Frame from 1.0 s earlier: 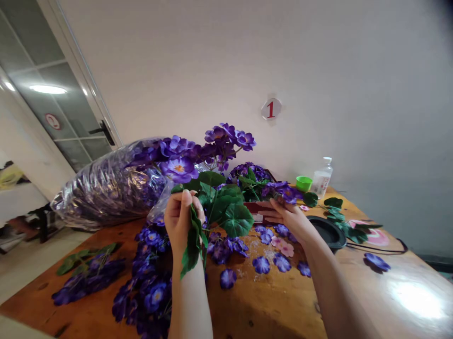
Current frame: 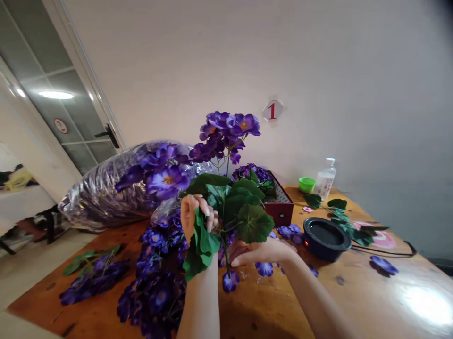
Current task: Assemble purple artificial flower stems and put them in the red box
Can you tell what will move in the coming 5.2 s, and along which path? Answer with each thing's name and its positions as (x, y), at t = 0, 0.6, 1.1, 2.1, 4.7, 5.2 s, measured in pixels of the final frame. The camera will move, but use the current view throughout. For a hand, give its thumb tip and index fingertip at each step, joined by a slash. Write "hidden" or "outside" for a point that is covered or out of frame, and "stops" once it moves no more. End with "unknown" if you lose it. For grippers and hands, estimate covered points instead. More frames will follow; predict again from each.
purple artificial flower bouquet with green leaves: (216, 188) (228, 184) (232, 180) (229, 185) (226, 204) (226, 206)
left hand: (192, 198)/(200, 203) (213, 191)/(217, 192) (243, 197)/(236, 185) (219, 194)/(222, 191) unknown
right hand: (235, 264)/(227, 259) (232, 238)/(234, 234) (241, 221)/(237, 218) (268, 210)/(272, 217) (224, 241)/(209, 227) (208, 234)/(203, 233)

